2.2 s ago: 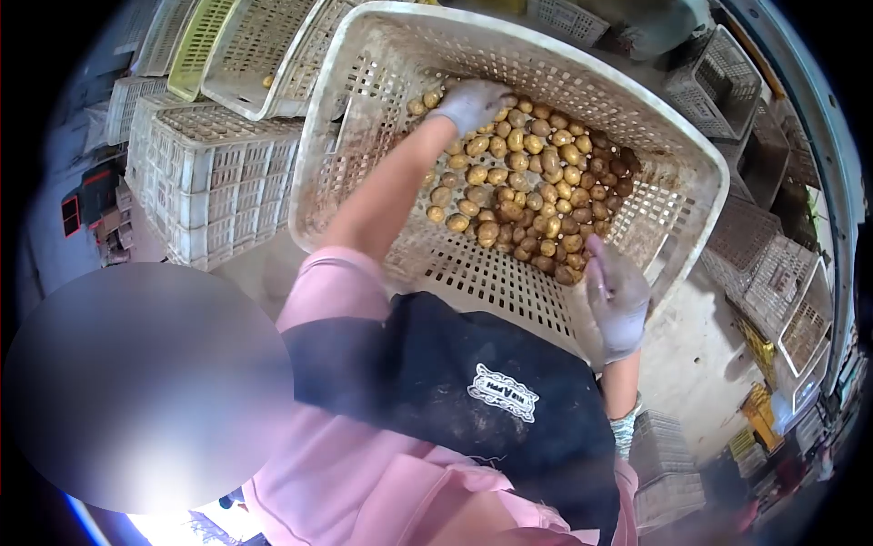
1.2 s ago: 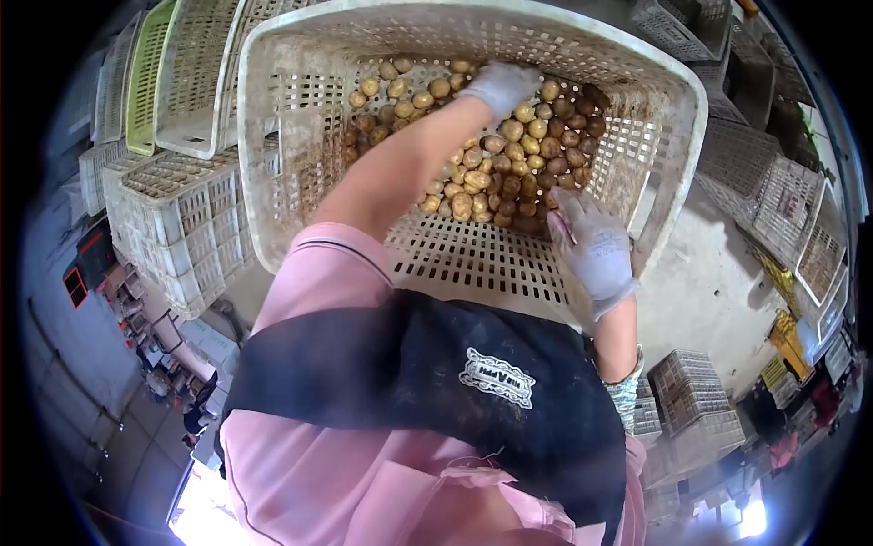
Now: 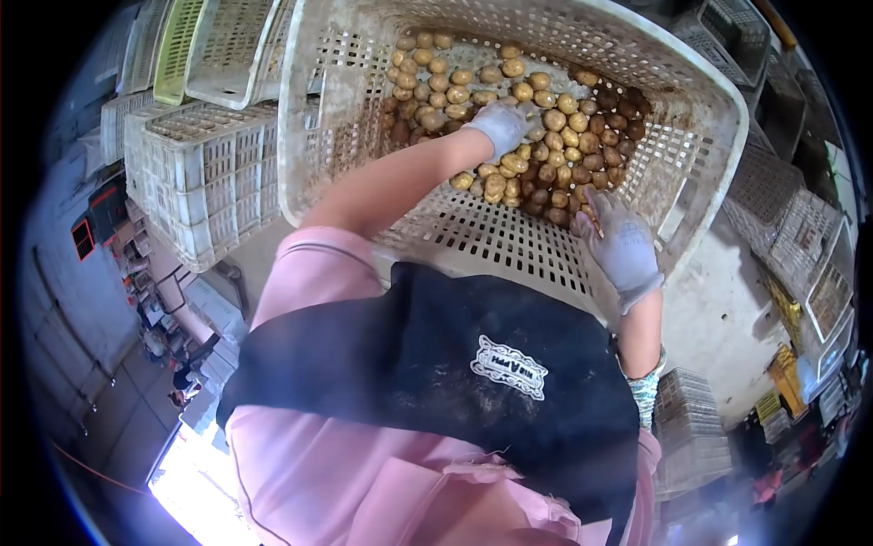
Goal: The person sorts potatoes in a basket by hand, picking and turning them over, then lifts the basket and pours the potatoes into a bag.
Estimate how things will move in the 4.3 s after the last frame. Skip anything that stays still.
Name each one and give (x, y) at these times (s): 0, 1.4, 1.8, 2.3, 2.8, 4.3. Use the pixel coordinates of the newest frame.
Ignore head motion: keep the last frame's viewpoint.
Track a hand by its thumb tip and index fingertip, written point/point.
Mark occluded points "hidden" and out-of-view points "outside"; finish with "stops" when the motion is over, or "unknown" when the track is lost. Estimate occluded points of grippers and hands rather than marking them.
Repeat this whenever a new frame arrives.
round yellow potato: hidden (573, 96) (635, 202) (628, 208) (622, 224) hidden
left hand: (507, 136)/(534, 122) (569, 110)/(576, 83) (620, 233)/(652, 183) (667, 192)/(659, 166) (621, 171)/(644, 137) (595, 278)/(629, 231)
right hand: (584, 217)/(590, 190) (598, 200)/(609, 168) (650, 210)/(628, 171) (644, 220)/(618, 178) (651, 247)/(603, 193) (656, 166)/(645, 142)

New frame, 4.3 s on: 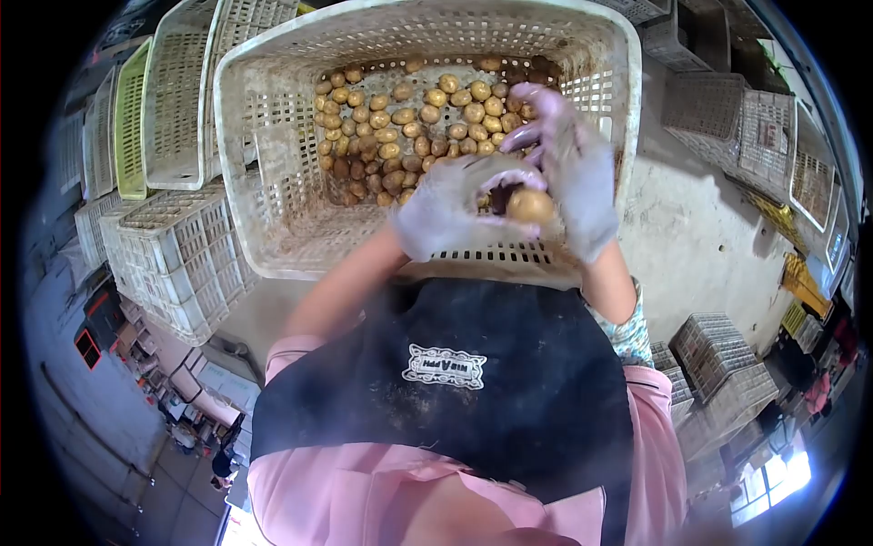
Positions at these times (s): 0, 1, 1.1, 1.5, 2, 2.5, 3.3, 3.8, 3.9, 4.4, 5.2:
tan potato: (529, 206) (497, 160) (499, 162) (478, 200) hidden hidden hidden hidden hidden hidden hidden
small brown potato: hidden hidden hidden hidden hidden hidden hidden hidden (490, 159) (785, 227) hidden
left hand: (523, 234)/(536, 177) (467, 143)/(520, 191) (465, 139)/(519, 193) (471, 184)/(468, 201) (380, 176)/(371, 167) (390, 151)/(406, 135) (403, 172)/(413, 158) (481, 174)/(487, 161) (497, 163)/(498, 155) (498, 130)/(519, 111) (534, 209)/(534, 203)
right hand: (537, 107)/(527, 92) (512, 146)/(488, 125) (509, 153)/(488, 127) (558, 155)/(542, 125) (582, 153)/(577, 122) (591, 148)/(587, 121) (625, 155)/(617, 127) (611, 152)/(608, 126) (591, 156)/(589, 124) (804, 246)/(790, 234) (568, 147)/(563, 113)

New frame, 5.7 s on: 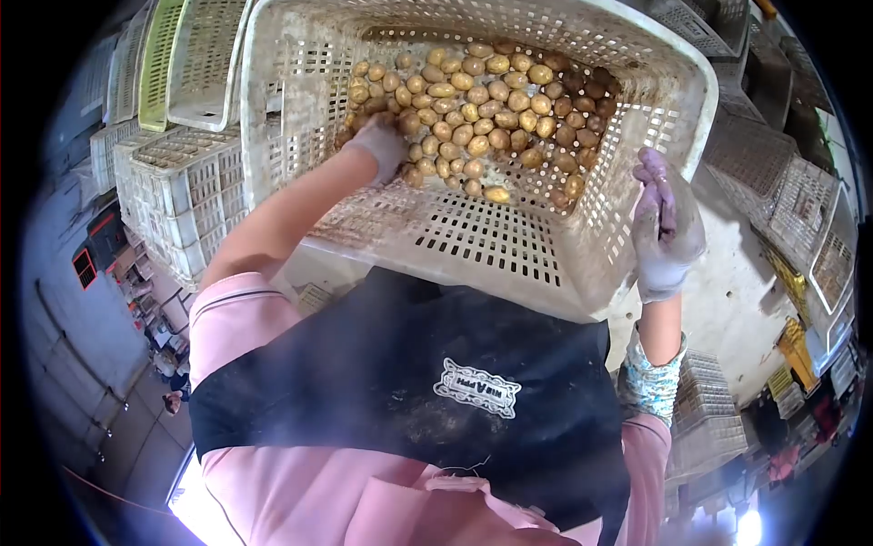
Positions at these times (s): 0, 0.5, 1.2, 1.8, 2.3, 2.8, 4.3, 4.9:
oval yellow potato: hidden hidden hidden hidden hidden hidden (586, 158) (559, 207)
left hand: (393, 163)/(404, 162) (554, 144)/(570, 125) (574, 227)/(592, 165) (572, 177)/(581, 194) (512, 150)/(524, 150) (543, 209)/(538, 196) (566, 148)/(547, 152) (529, 183)/(552, 163)
right hand: (646, 192)/(653, 159) (652, 175)/(658, 142) (606, 171)/(596, 198) (558, 212)/(567, 171) (838, 325)/(842, 316) (692, 171)/(699, 138) (576, 178)/(570, 150) (552, 236)/(540, 217)

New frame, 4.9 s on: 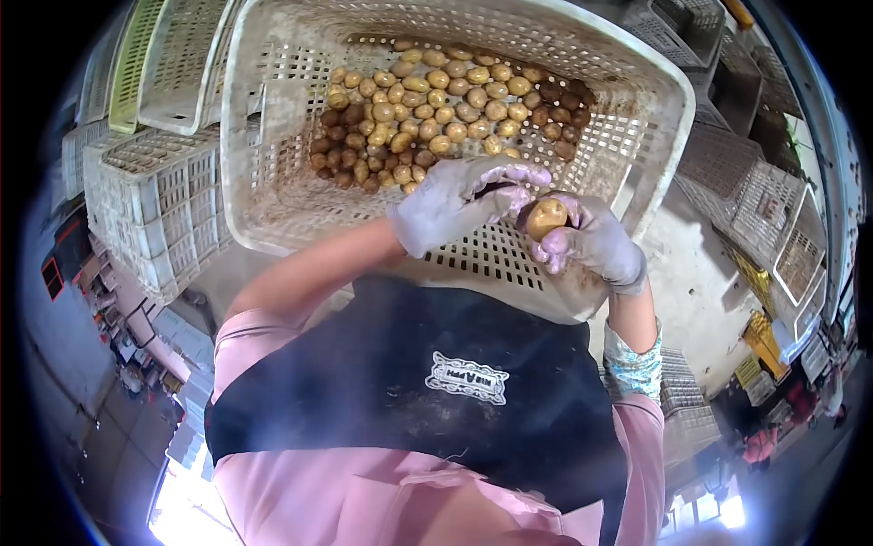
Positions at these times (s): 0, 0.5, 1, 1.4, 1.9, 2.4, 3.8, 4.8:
oval yellow potato: (547, 218) (526, 231) hidden hidden hidden hidden hidden hidden
tan potato: hidden hidden hidden hidden hidden (537, 163) (547, 201) (658, 181)
left hand: (521, 195)/(542, 176) (532, 227)/(520, 218) (350, 137)/(348, 142) (494, 144)/(510, 142) (471, 183)/(483, 166) (533, 191)/(537, 140) (565, 128)/(571, 131) (460, 207)/(457, 185)
right hand: (541, 245)/(528, 227) (523, 258)/(534, 237) (533, 225)/(536, 191) (536, 234)/(541, 227) (541, 228)/(549, 229) (566, 163)/(559, 144) (535, 216)/(529, 193) (694, 174)/(662, 150)

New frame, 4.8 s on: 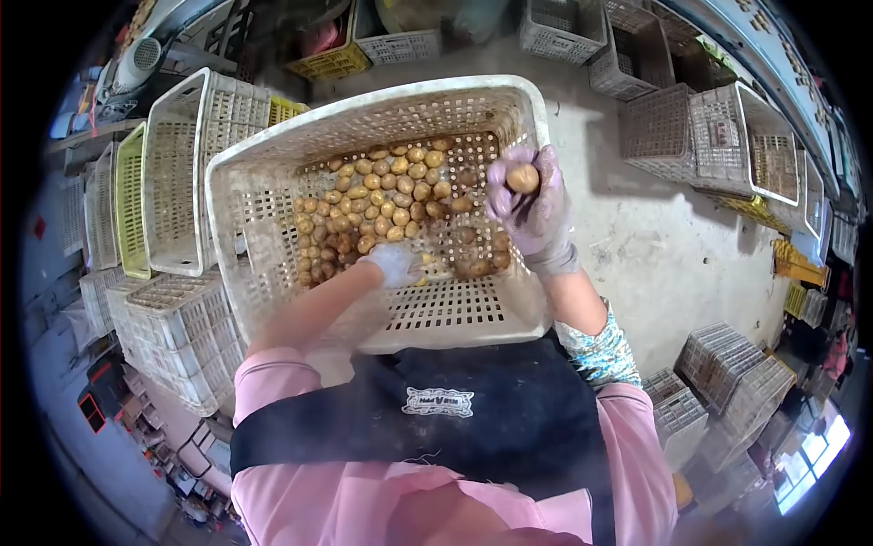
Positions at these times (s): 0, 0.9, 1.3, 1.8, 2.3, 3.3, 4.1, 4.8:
tan potato: (522, 179) (507, 175) (606, 200) hidden hidden hidden hidden hidden
round yellow potato: hidden (420, 247) (433, 230) (457, 200) (439, 215) hidden hidden hidden
small yellow potato: hidden hidden hidden (454, 231) (405, 239) hidden hidden hidden
round tan potato: hidden hidden hidden hidden hidden hidden (431, 247) (413, 244)
left hand: (421, 278)/(416, 262) (429, 252)/(437, 246) (438, 231)/(445, 221) (436, 204)/(469, 169) (453, 246)/(428, 181) (459, 250)/(464, 220) (453, 261)/(462, 225) (445, 242)/(448, 224)
right hand: (554, 152)/(509, 153) (494, 190)/(511, 153) (614, 208)/(603, 176) (676, 178)/(669, 156) (460, 242)/(448, 193) (467, 300)/(470, 272) (447, 262)/(463, 236) (451, 263)/(453, 207)

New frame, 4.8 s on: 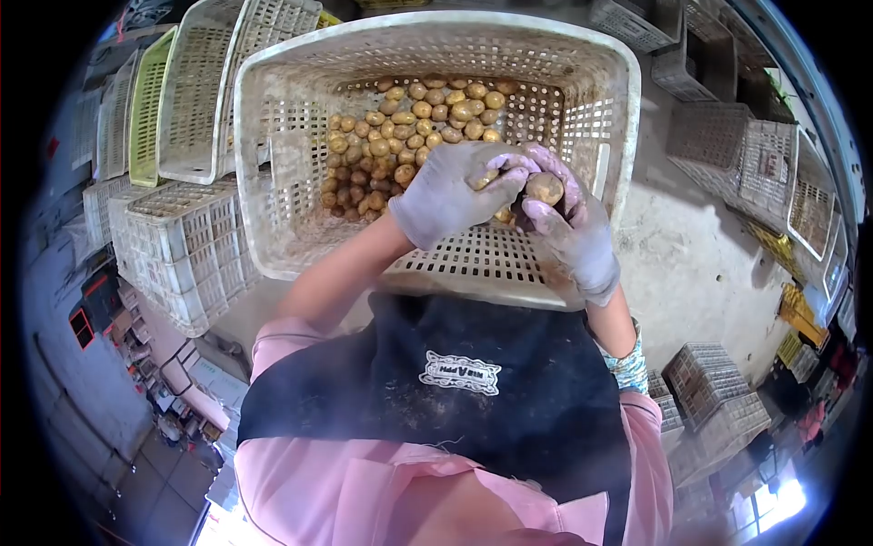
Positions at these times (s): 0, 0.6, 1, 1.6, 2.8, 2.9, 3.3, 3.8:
grey-brown potato: (544, 190) (531, 194) (537, 196) (547, 209) hidden hidden hidden hidden
round tan potato: (483, 177) (473, 185) (476, 182) (520, 179) hidden hidden hidden hidden
left hand: (521, 183)/(526, 166) (512, 194)/(510, 165) (466, 123)/(521, 162) (496, 176)/(512, 194) (374, 144)/(370, 142) (407, 153)/(403, 145) (401, 136)/(400, 124) (482, 104)/(479, 89)
right hand: (523, 209)/(534, 150) (515, 218)/(526, 151) (527, 218)/(532, 161) (509, 207)/(520, 159) (552, 253)/(547, 229) (563, 244)/(554, 221) stops

